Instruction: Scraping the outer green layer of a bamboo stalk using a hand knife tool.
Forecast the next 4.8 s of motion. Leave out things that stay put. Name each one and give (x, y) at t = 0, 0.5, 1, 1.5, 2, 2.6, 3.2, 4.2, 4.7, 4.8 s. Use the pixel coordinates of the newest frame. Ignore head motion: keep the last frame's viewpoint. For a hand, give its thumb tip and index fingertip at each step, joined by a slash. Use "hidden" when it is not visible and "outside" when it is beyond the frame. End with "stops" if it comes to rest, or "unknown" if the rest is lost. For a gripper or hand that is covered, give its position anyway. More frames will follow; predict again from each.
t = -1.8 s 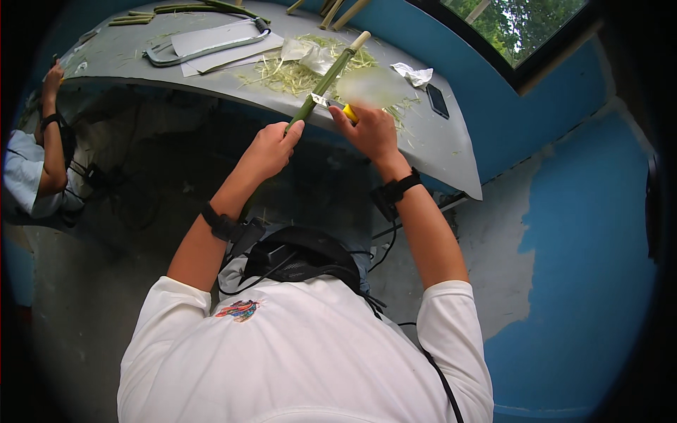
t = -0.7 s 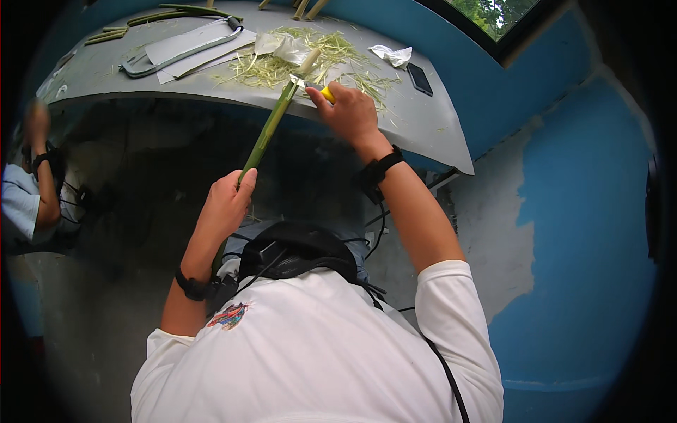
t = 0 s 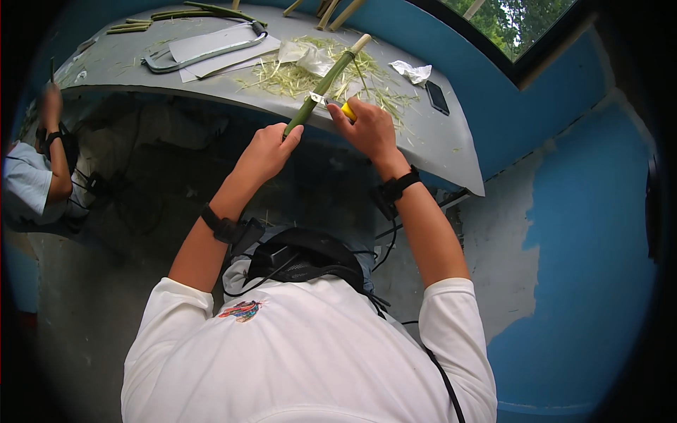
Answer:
green bamboo stalk: (299, 117) (301, 117) (285, 144) (280, 154) (298, 130) (282, 162) (275, 142) (295, 120) (270, 148) (265, 156)
left hand: (301, 130)/(283, 148) (303, 127)/(285, 141) (286, 160)/(270, 173) (279, 170)/(261, 190) (298, 142)/(280, 162) (279, 178)/(264, 199) (273, 154)/(257, 168) (295, 131)/(274, 142) (268, 162)/(246, 176) (263, 171)/(241, 186)

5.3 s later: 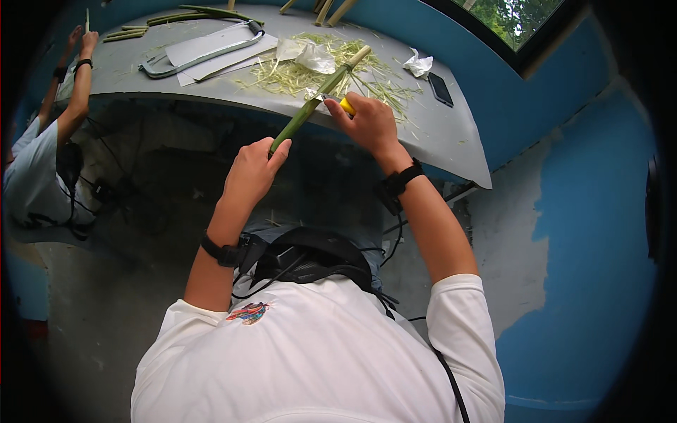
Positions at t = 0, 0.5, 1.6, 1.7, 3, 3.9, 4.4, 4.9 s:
green bamboo stalk: (287, 132) (295, 124) (268, 149) (268, 148) (271, 137) (301, 107) (295, 115) (263, 137)
yellow-handled utility knife: (346, 105) (345, 107) (349, 100) (349, 100) (358, 96) (343, 102) stops
left hand: (288, 143)/(269, 160) (296, 133)/(277, 150) (263, 168)/(245, 186) (264, 165)/(245, 183) (269, 151)/(250, 166) (293, 113)/(277, 138) (287, 122)/(267, 147) (254, 149)/(241, 175)
right hand: (326, 106)/(353, 116) (325, 107)/(354, 118) (330, 100)/(355, 112) (330, 100)/(355, 113) (340, 92)/(361, 105) (325, 104)/(351, 113) stops

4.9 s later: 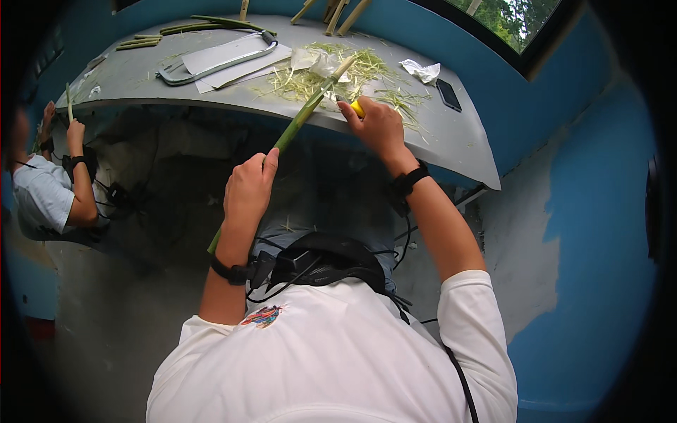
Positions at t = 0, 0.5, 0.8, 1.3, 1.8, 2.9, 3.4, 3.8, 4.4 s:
green bamboo stalk: (285, 140) (311, 114) (312, 114) (289, 144) (296, 127) (294, 128) (294, 122) (305, 108) (308, 110)
left hand: (276, 151)/(263, 176) (303, 123)/(285, 146) (304, 123)/(287, 145) (279, 153)/(262, 177) (289, 137)/(272, 159) (289, 136)/(268, 162) (289, 132)/(271, 157) (304, 114)/(286, 137) (304, 118)/(285, 143)

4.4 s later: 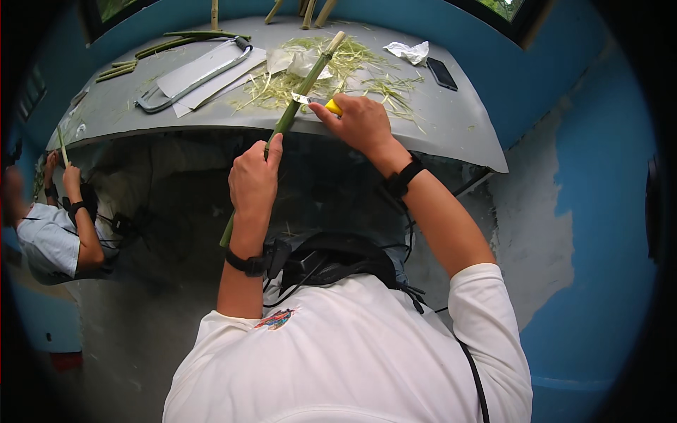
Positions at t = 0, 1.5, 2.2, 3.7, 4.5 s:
green bamboo stalk: (284, 125) (285, 127) (273, 146) (269, 155) (273, 158)
left hand: (279, 136)/(266, 163) (279, 136)/(270, 163) (264, 164)/(253, 191) (255, 168)/(262, 200) (260, 175)/(266, 195)

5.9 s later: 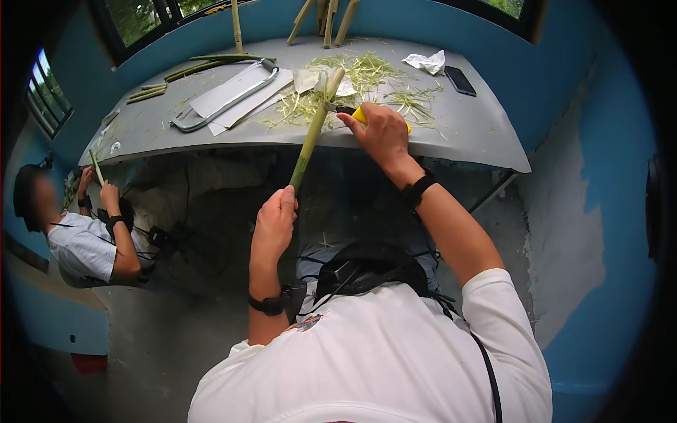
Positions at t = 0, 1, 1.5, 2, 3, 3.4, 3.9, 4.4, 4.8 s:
green bamboo stalk: (299, 170) (300, 177) (298, 170) (280, 196) (285, 158) (292, 160) (303, 158) stops
yellow-handled utility knife: (360, 114) (358, 113) (352, 117) (358, 112) (363, 91) (355, 107) (363, 107) (361, 107) (370, 98)
left hand: (288, 189)/(292, 213) (287, 195)/(291, 219) (286, 187)/(293, 212) (269, 213)/(269, 236) (273, 172)/(279, 196) (276, 167)/(285, 192) (299, 172)/(292, 197) stops
right hand: (339, 117)/(368, 123) (337, 116)/(366, 120) (332, 121)/(361, 126) (338, 113)/(364, 118) (340, 92)/(365, 102) (338, 109)/(363, 117) (346, 109)/(368, 115) (344, 111)/(368, 116) (357, 99)/(375, 103)

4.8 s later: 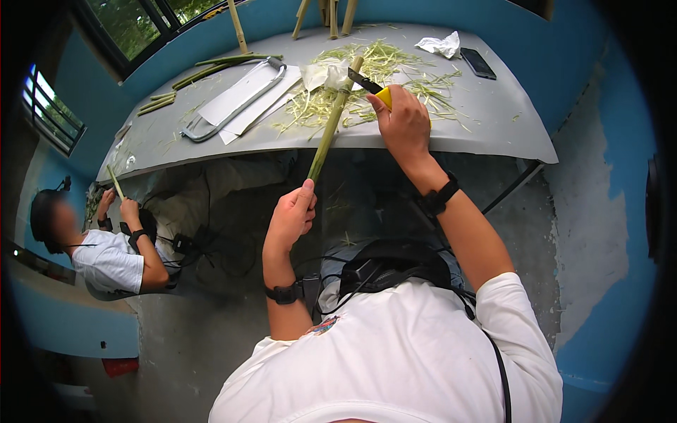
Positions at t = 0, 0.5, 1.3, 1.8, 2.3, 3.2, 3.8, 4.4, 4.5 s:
green bamboo stalk: (316, 166) (317, 166) (322, 180) (313, 177) (300, 172) (305, 152) (314, 154) (327, 149) (328, 150)
yellow-handled utility knife: (383, 95) (371, 117) (382, 104) (384, 99) (370, 108) (342, 137) (352, 131) (363, 128) (363, 128)
left hand: (309, 181)/(309, 209) (309, 178)/(312, 206) (311, 196)/(314, 224) (306, 192)/(307, 209) (302, 187)/(298, 191) (299, 161)/(302, 182) (325, 162)/(327, 179) (319, 148)/(331, 178) (320, 148)/(332, 178)
right hand: (368, 98)/(388, 100) (351, 124)/(379, 124) (363, 103)/(388, 107) (364, 99)/(387, 101) (350, 109)/(376, 110) (321, 144)/(356, 142) (331, 137)/(369, 140) (341, 139)/(376, 134) (342, 139)/(377, 134)

